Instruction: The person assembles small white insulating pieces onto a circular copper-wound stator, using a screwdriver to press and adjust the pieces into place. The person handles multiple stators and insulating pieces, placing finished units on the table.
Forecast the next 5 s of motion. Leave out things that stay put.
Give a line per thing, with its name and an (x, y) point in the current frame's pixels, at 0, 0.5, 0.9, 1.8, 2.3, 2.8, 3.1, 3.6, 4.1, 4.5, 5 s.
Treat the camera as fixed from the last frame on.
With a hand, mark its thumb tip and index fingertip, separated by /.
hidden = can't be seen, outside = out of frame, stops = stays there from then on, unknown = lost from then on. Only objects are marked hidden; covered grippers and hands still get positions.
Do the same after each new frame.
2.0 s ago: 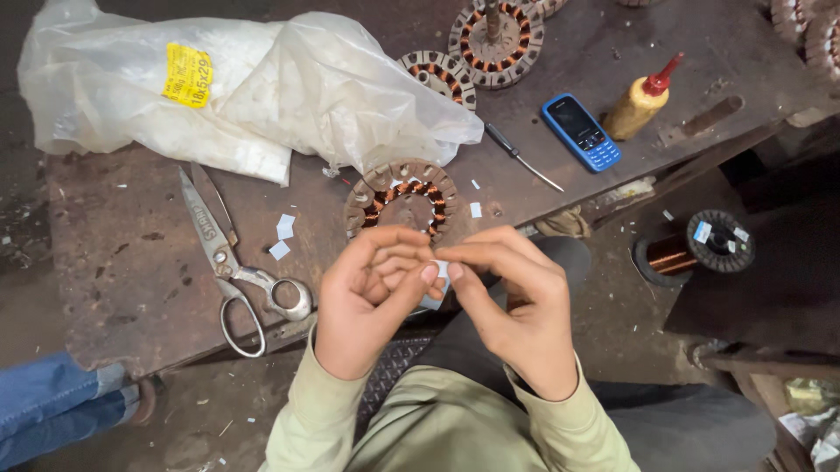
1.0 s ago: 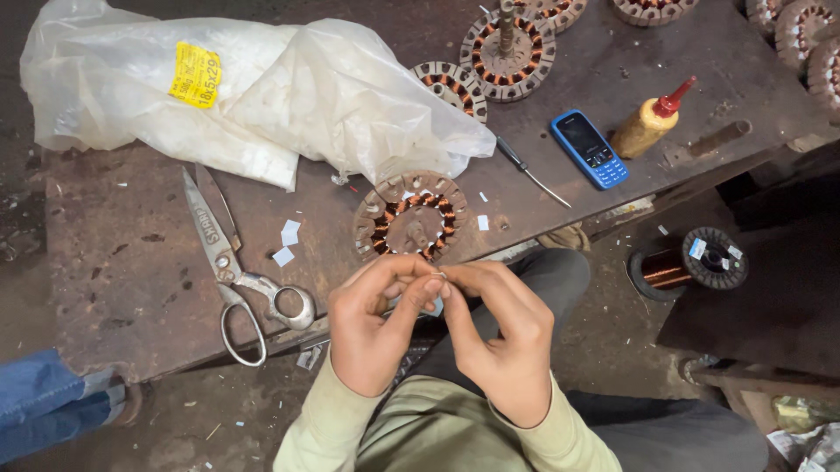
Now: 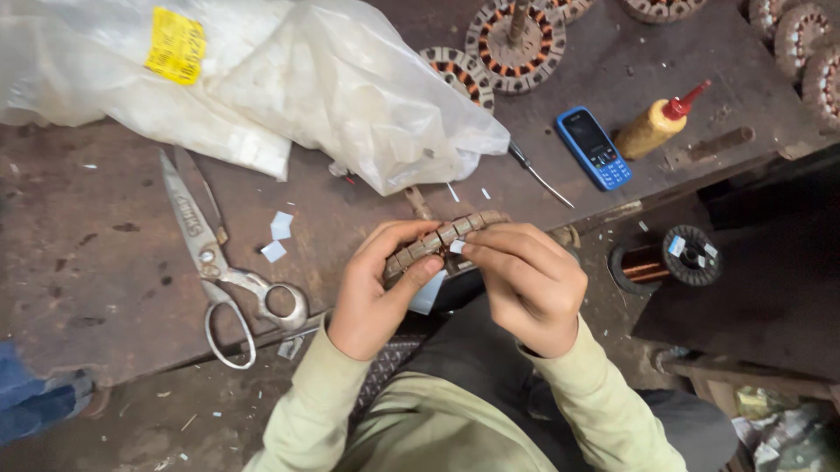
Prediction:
copper-wound stator with shaft: (441, 241) (439, 242) (447, 242) (453, 237) (455, 274) (449, 271) (448, 255) (455, 281) (467, 294) (468, 290) (473, 285)
small white insulating piece: (457, 246) (459, 247) (463, 240) (473, 241) (475, 272) (468, 275) (470, 276) (472, 276) (475, 277) (477, 272) (480, 262)
left hand: (434, 264)/(430, 231) (442, 256)/(435, 226) (451, 250)/(442, 220) (474, 263)/(458, 213) (472, 282)/(459, 239) (463, 285)/(456, 250) (448, 269)/(453, 242) (461, 294)/(453, 261) (470, 302)/(464, 261) (466, 299)/(463, 253) (482, 288)/(466, 249)
right hand: (480, 256)/(471, 246) (487, 264)/(476, 252) (491, 258)/(482, 243) (511, 250)/(510, 226) (465, 306)/(479, 231) (470, 297)/(484, 246) (475, 259)/(470, 234) (466, 301)/(478, 249) (476, 319)/(485, 259) (470, 327)/(487, 251) (519, 178)/(536, 167)

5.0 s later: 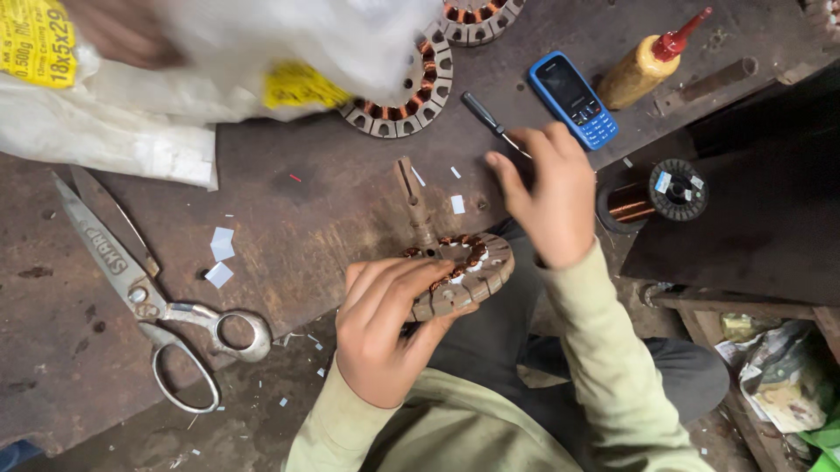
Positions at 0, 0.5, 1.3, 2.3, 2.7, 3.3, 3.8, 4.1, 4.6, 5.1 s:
copper-wound stator with shaft: (453, 277) (461, 267) (466, 274) (467, 280) (474, 278) (474, 281) (468, 275) (468, 271) (467, 273) (462, 265)
black-handled screwdriver: (500, 132) (485, 138) (615, 239) (587, 293) (562, 325) (583, 297) (593, 293) (558, 314) (621, 289) (607, 304)
small white insulating piece: (458, 278) (467, 262) (477, 273) (480, 279) (480, 277) stops
left hand: (463, 307)/(439, 267) (475, 297)/(447, 255) (482, 310)/(459, 262) (484, 318)/(462, 270) (475, 316)/(463, 268) (487, 308)/(468, 270) (483, 308)/(463, 263) (473, 308)/(464, 262) (474, 311)/(462, 266) (474, 309)/(460, 257)
right hand: (497, 156)/(516, 139) (505, 155)/(519, 151) (566, 246)/(613, 209) (549, 288)/(595, 267) (525, 297)/(555, 295) (539, 290)/(580, 276) (547, 278)/(592, 269) (523, 293)/(547, 287) (567, 277)/(621, 269) (560, 278)/(604, 265)

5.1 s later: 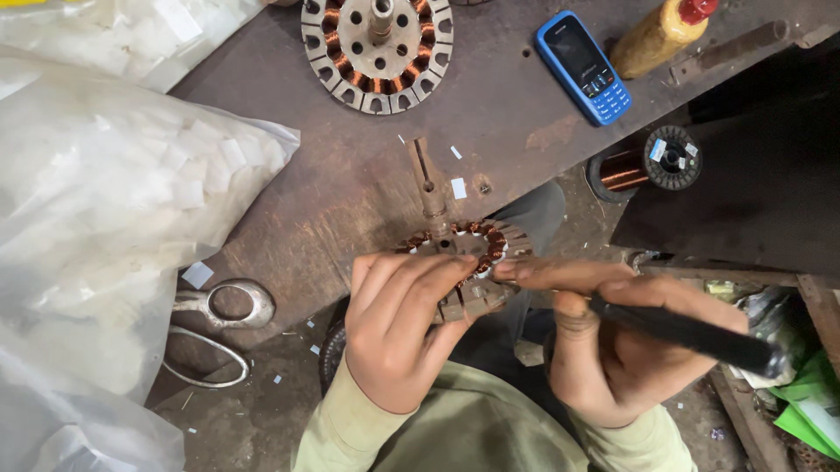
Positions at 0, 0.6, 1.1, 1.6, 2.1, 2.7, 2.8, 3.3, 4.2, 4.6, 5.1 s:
copper-wound stator with shaft: (463, 266) (443, 251) (438, 245) (443, 247) (442, 250) (452, 249) (452, 250) (456, 253) (466, 269) (471, 259) (457, 255)
black-handled screwdriver: (630, 316) (608, 366) (522, 355) (534, 380) (476, 280) (473, 286) (475, 282) (472, 280) (499, 289) (551, 264) (543, 194)
small white insulating piece: (480, 274) (454, 263) (445, 258) (444, 264) (452, 261) (459, 262) (461, 263) (467, 268) (479, 282) hidden hidden
left hand: (475, 314)/(461, 259) (452, 279)/(429, 235) (440, 280)/(434, 234) (424, 282)/(421, 241) (446, 278)/(425, 236) (454, 279)/(435, 238) (457, 280)/(437, 239) (461, 282)/(442, 248) (472, 300)/(462, 266) (488, 265)/(470, 239) (464, 270)/(436, 235)
right hand: (577, 285)/(629, 273) (565, 343)/(624, 343) (493, 335)/(528, 347) outside/(481, 323) (509, 337)/(498, 279) (516, 349)/(498, 286) (519, 352)/(498, 281) (511, 350)/(486, 281) (523, 311)/(508, 287) (566, 284)/(568, 254) (534, 211)/(552, 177)

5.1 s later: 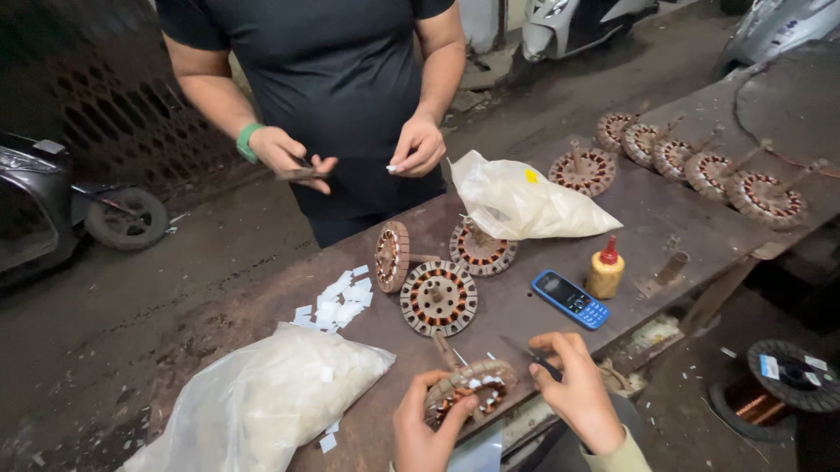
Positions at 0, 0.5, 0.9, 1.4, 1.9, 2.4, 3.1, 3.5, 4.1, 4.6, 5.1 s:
copper-wound stator with shaft: (470, 395) (460, 386) (452, 377) (448, 375) (443, 374) (440, 374) (426, 362) stops
black-handled screwdriver: (535, 358) (552, 341) (504, 347) (499, 360) (510, 327) (479, 331) (519, 285) (490, 325) (501, 318) stops
small white insulating piece: (327, 443) (327, 443) (327, 443) (327, 443) (327, 443) (327, 443) (327, 443) (357, 434) (404, 419) (443, 407) (460, 404)
left hand: (473, 402)/(452, 379) (466, 396)/(445, 373) (460, 387)/(444, 358) (454, 379)/(439, 360) (450, 378)/(437, 360) (449, 379)/(435, 360) (423, 358)/(412, 345) (361, 387)/(355, 379) (324, 432)/(324, 424) (433, 421)/(431, 407) (450, 410)/(452, 397)
right hand: (534, 371)/(536, 345) (571, 338)/(570, 326) (513, 340)/(518, 326) (498, 352)/(512, 337) (515, 315)/(527, 309) (469, 331)/(474, 318) (515, 281)/(521, 277) (500, 346)/(482, 330) (442, 371)/(444, 339) (455, 407)/(446, 397) (470, 405)/(464, 392)

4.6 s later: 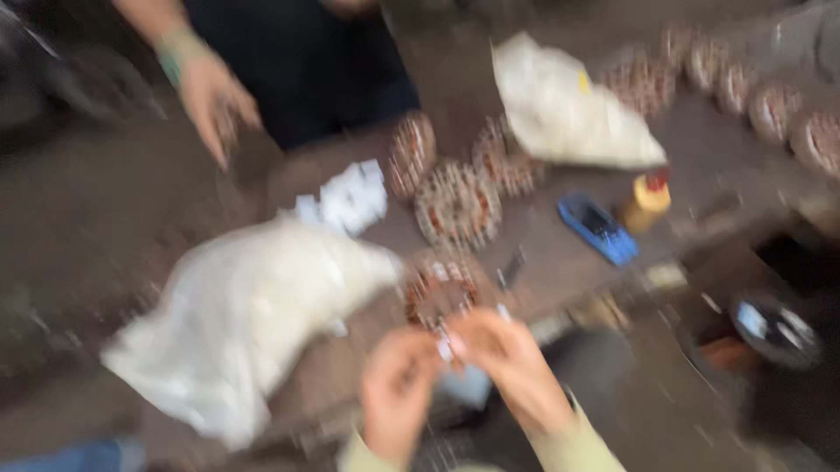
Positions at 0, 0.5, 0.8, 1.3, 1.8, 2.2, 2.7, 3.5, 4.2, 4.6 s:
small white insulating piece: (445, 347) (460, 348) (473, 350) (481, 365) (498, 352) (502, 355) (504, 354) (450, 349) (375, 352) (442, 343)
left hand: (434, 360)/(434, 346) (446, 350)/(448, 337) (459, 345)/(455, 338) (464, 362)/(461, 337) (474, 362)/(477, 346) (480, 365)/(481, 355) (482, 365)/(482, 356) (434, 356)/(431, 340) (366, 364)/(358, 353) (415, 365)/(405, 344)
right hand: (459, 349)/(450, 338) (469, 349)/(464, 335) (478, 347)/(474, 339) (488, 366)/(484, 353) (493, 358)/(492, 342) (498, 362)/(496, 342) (499, 364)/(499, 345) (532, 306)/(522, 276) (533, 221)/(529, 190) (446, 346)/(441, 334)

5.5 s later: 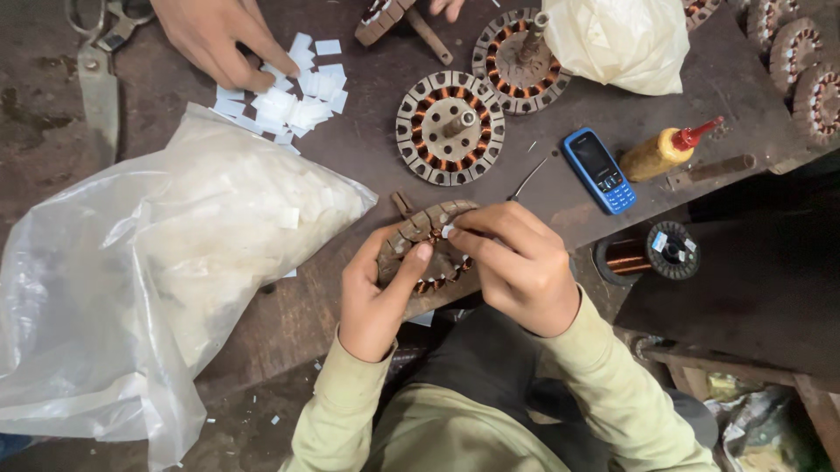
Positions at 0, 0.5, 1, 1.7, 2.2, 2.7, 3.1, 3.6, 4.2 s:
copper-wound stator with shaft: (428, 245) (424, 250) (424, 249) (429, 247) (435, 255) (472, 304) (471, 298) (472, 299) (483, 295)
small white insulating piece: (448, 231) (435, 238) (431, 237) (439, 237) (456, 261) (471, 284) (482, 301) (480, 292) hidden
left hand: (423, 251)/(424, 229) (428, 257)/(425, 236) (429, 257)/(423, 236) (441, 262)/(425, 229) (457, 283)/(427, 238) (483, 320)/(466, 280) (482, 326)/(469, 284) (481, 320)/(470, 281) (484, 308)/(474, 275)
right hand: (481, 250)/(457, 233) (481, 249)/(452, 237) (467, 263)/(437, 241) (472, 258)/(443, 238) (467, 277)/(448, 245) (478, 344)/(487, 278) (488, 353)/(489, 284) (480, 348)/(488, 277) (498, 302)/(489, 259)

